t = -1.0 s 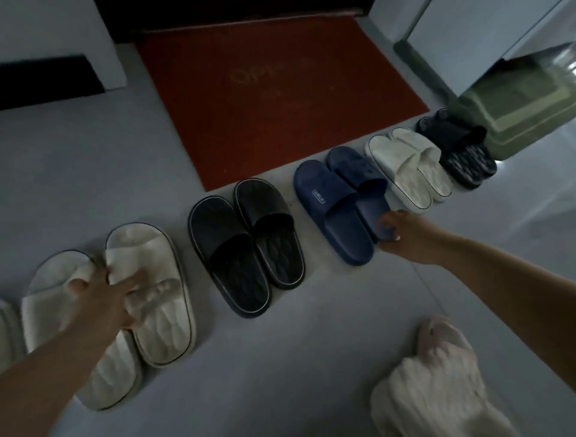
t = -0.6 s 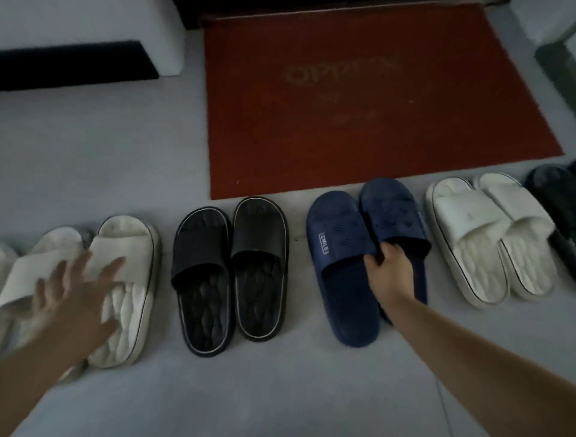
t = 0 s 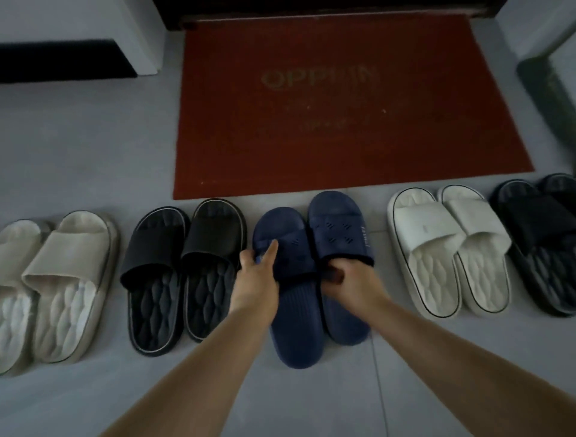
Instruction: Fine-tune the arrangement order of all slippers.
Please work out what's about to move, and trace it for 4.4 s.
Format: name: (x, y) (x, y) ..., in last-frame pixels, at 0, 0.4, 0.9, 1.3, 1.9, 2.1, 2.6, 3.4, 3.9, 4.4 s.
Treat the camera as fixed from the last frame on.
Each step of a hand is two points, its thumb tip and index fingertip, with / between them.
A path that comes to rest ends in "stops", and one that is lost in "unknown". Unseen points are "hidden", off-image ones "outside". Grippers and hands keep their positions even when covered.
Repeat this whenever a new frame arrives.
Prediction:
navy blue slipper: (290, 287) (295, 274) (295, 273) (288, 263) stops
white slipper with black trim: (477, 247) (477, 247) (477, 247) (469, 237) (467, 240) (464, 245) stops
black slipper with white trim: (538, 245) (538, 245) (538, 245) (538, 245) (538, 245) (538, 245) (538, 245) (536, 249) (544, 261) (542, 257)
black slipper with white trim: (565, 207) (565, 207) (565, 207) (565, 207) (565, 207) (565, 207) (565, 207) outside outside outside
left hand: (271, 277)/(271, 236) (278, 269)/(280, 225) (283, 268)/(281, 223) (387, 258)/(399, 225) (372, 259)/(371, 227) (368, 274)/(363, 238) (407, 299)/(408, 274) (544, 236)/(535, 203) (555, 249)/(543, 216) (553, 245)/(542, 211)
right hand: (320, 279)/(325, 277) (379, 255)/(368, 211) (378, 258)/(372, 213) (450, 252)/(459, 249) (448, 250)/(448, 251) (462, 271)/(478, 253) outside outside outside outside

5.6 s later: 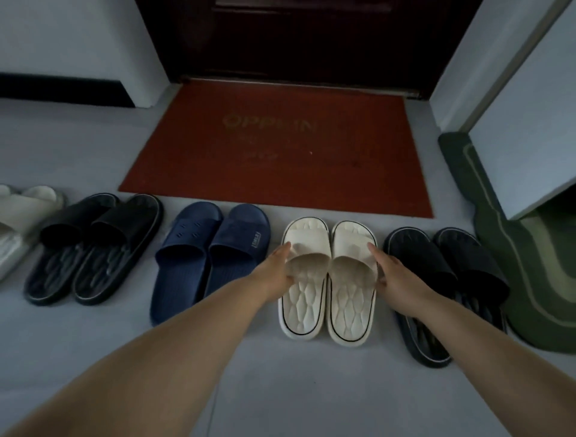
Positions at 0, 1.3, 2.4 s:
navy blue slipper: (184, 259) (176, 264) (156, 261)
navy blue slipper: (237, 254) (226, 268) (184, 251)
white slipper with black trim: (352, 281) (318, 273) hidden
left hand: (296, 277)/(292, 240) (151, 267)/(163, 242) (76, 261)/(97, 238)
right hand: (372, 280)/(366, 240) (227, 281)/(245, 260) (99, 264)/(118, 230)

